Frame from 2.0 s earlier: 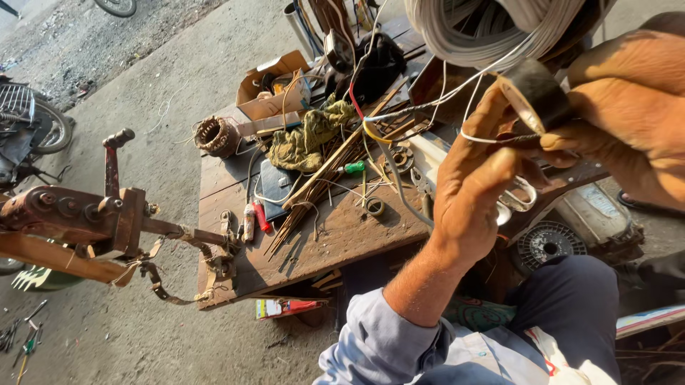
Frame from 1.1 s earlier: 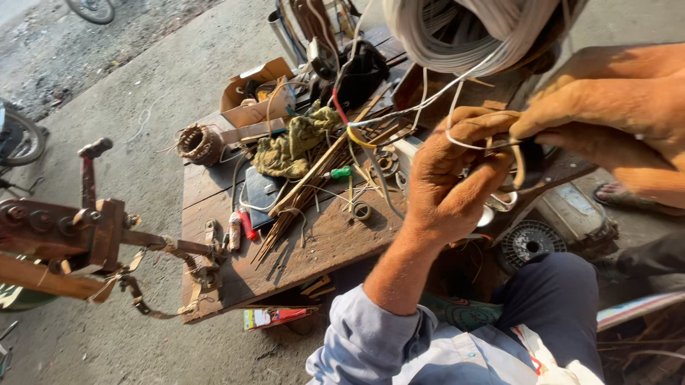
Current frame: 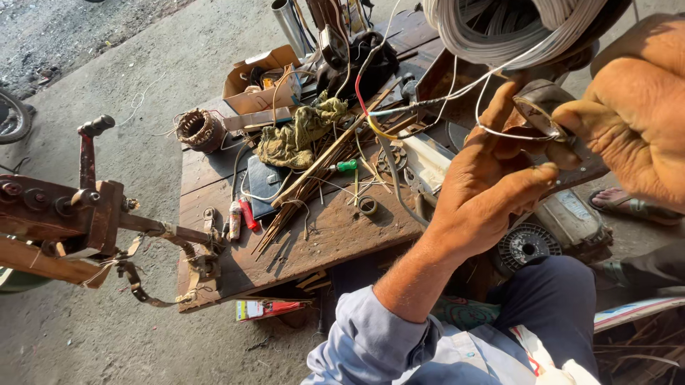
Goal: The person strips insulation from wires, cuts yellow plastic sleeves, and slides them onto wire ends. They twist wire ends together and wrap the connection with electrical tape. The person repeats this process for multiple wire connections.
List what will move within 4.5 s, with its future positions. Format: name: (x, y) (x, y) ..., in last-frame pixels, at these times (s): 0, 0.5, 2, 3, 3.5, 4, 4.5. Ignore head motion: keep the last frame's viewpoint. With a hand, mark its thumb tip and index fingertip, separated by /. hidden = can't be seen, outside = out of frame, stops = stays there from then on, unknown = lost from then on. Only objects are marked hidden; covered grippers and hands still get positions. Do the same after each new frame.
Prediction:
black electrical tape roll: (544, 120) (511, 168) (507, 114) (486, 172) (552, 101) (535, 171) (519, 183)
spliced white wire: (530, 137) (497, 157) (500, 144) (457, 130) (530, 139) (520, 142) (508, 146)
left hand: (542, 172)/(516, 85) (497, 175)/(492, 140) (498, 164)/(482, 148) (478, 164)/(516, 188) (507, 154)/(507, 127) (521, 166)/(523, 135) (522, 168)/(538, 166)
right hand: (571, 87)/(559, 98) (543, 154)/(535, 138) (539, 164)/(548, 140) (557, 163)/(531, 135) (548, 151)/(591, 133) (574, 142)/(553, 118) (575, 165)/(554, 132)

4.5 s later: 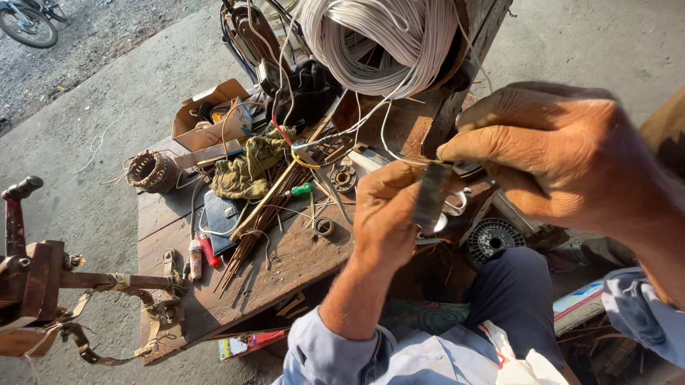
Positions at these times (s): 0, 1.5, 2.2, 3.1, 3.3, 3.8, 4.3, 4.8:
black electrical tape roll: (431, 195) (465, 183) (456, 132) (440, 194) (441, 181) (478, 197) hidden hidden
spliced white wire: (417, 163) (445, 151) (409, 130) (439, 169) (436, 165) (489, 152) (438, 171) (453, 167)
left hand: (430, 182)/(447, 178) (456, 174)/(453, 155) (419, 149)/(443, 159) (449, 218)/(441, 200) (449, 209)/(407, 167) (465, 176)/(467, 147) (457, 164)/(453, 155) (440, 185)/(441, 156)
right hand: (476, 174)/(449, 148) (503, 156)/(485, 142) (489, 171)/(484, 136) (479, 185)/(480, 136) (457, 201)/(453, 156) (492, 183)/(484, 167) (508, 363)/(453, 357) (402, 248)/(395, 225)

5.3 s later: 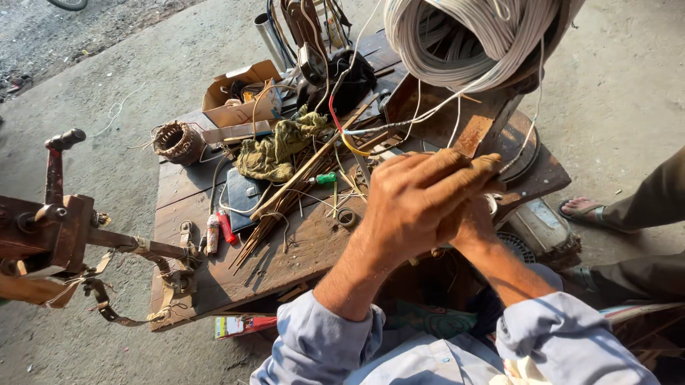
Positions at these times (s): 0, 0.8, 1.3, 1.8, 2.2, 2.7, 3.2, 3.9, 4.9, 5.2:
spliced white wire: (514, 160) (521, 166) (579, 133) (489, 135) stops
small yellow tape roll: (347, 218) (347, 218) (347, 218) (347, 218) (347, 218) (391, 266) (404, 273) (401, 286) (407, 252) (367, 254)
left hand: (476, 195)/(492, 159) (471, 187)/(500, 156) (496, 122)/(486, 93) (307, 232)/(302, 227) (354, 236)/(341, 223) (384, 287)/(389, 273) (396, 293)/(393, 261) (406, 309)/(390, 291) (348, 275)/(345, 269) (355, 272)/(363, 269)
right hand: (425, 200)/(438, 168) (509, 187)/(526, 137) (562, 153)/(600, 116) unknown

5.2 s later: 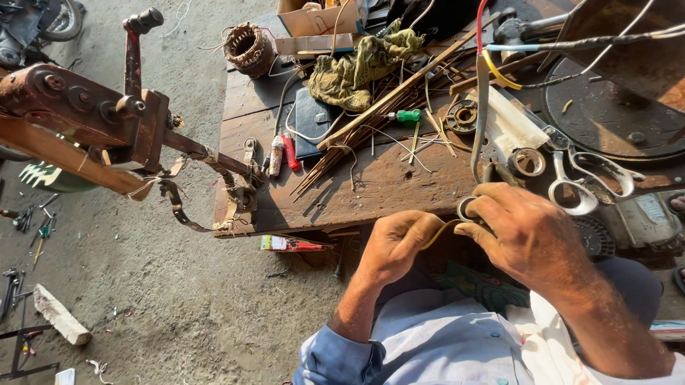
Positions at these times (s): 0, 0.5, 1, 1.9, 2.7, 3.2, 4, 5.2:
small yellow tape roll: (470, 210) (473, 208) (459, 193) (438, 173) (458, 148) (458, 148) hidden (451, 212)
large white-handled scissors: (559, 145) (559, 145) (558, 146) (512, 279) (466, 248) (492, 256) (469, 225) (465, 150)
left hand: (432, 223)/(440, 221) (460, 232)/(460, 222) (429, 187)/(432, 199) (421, 172)/(422, 186) (412, 177)/(411, 182) (424, 158)/(415, 127) (440, 207)/(439, 196) (433, 218)/(432, 195)
right hand: (462, 235)/(474, 209) (460, 229)/(464, 197) (575, 201)/(586, 181) (537, 324)/(529, 324) (478, 281)/(481, 301) (508, 284)/(493, 299) (471, 259)/(481, 269) (459, 226)/(453, 205)

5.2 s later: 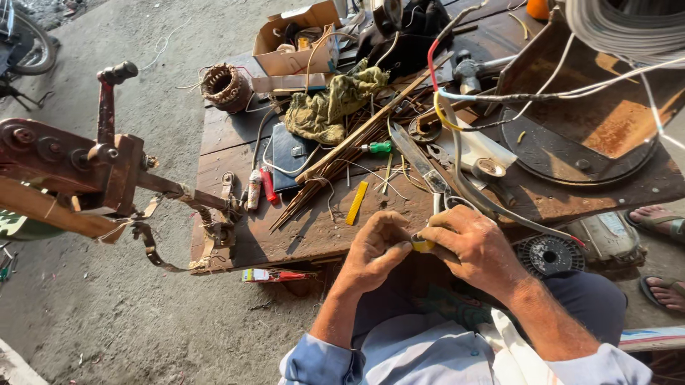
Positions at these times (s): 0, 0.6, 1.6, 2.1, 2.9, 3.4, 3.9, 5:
small yellow tape roll: (422, 243) (430, 211) (407, 200) (398, 196) (404, 198) (416, 186) stops
large white-handled scissors: (435, 180) (435, 180) (434, 183) (443, 209) (440, 267) (450, 273) (458, 276) (444, 265)
yellow tape strip: hidden hidden hidden hidden hidden (355, 192) (384, 202) (384, 202)
left hand: (407, 246)/(405, 225) (374, 239)/(377, 213) (381, 206)/(394, 218) (386, 194)/(394, 212) (390, 202)/(390, 219) (353, 199)/(351, 187) (382, 190)/(376, 178) (413, 190)/(405, 188)
right hand: (432, 253)/(424, 234) (428, 230)/(432, 211) (434, 237)/(435, 222) (445, 265)/(456, 243) (454, 297)/(459, 323) (463, 298)/(454, 313) (479, 303)/(464, 323) (444, 294)/(450, 317)

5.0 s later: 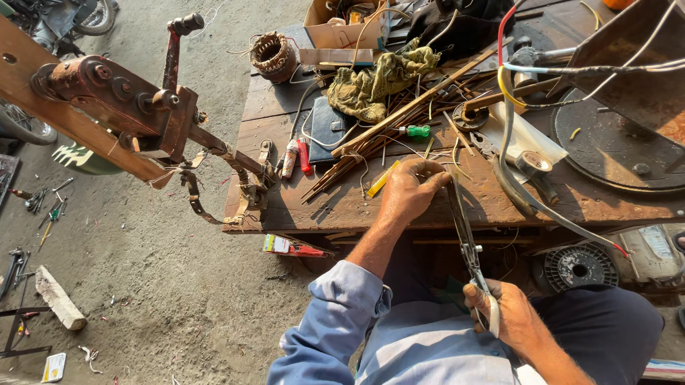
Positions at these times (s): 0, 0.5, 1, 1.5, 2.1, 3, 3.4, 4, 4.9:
small yellow tape roll: (449, 173) (457, 176) (464, 177) (473, 175) (481, 184) (473, 165) stops
large white-handled scissors: (471, 257) (474, 256) (476, 257) (482, 254) (497, 257) (481, 259) (485, 263) (488, 266) (502, 269)
left hand: (450, 177)/(441, 175) (454, 180)/(452, 174) (453, 177)/(449, 170) (427, 183)/(427, 162) (413, 186)/(426, 175) (405, 191)/(413, 174) (416, 184)/(419, 166) (426, 200)/(413, 190) (472, 177)/(474, 166)
right hand: (468, 284)/(470, 309) (466, 285)/(467, 310) (465, 284)/(473, 313) (484, 277)/(474, 308) (510, 279)/(491, 304) (489, 284)/(487, 313) (497, 289)/(480, 312) (504, 298)/(494, 325) (514, 304)/(505, 316)

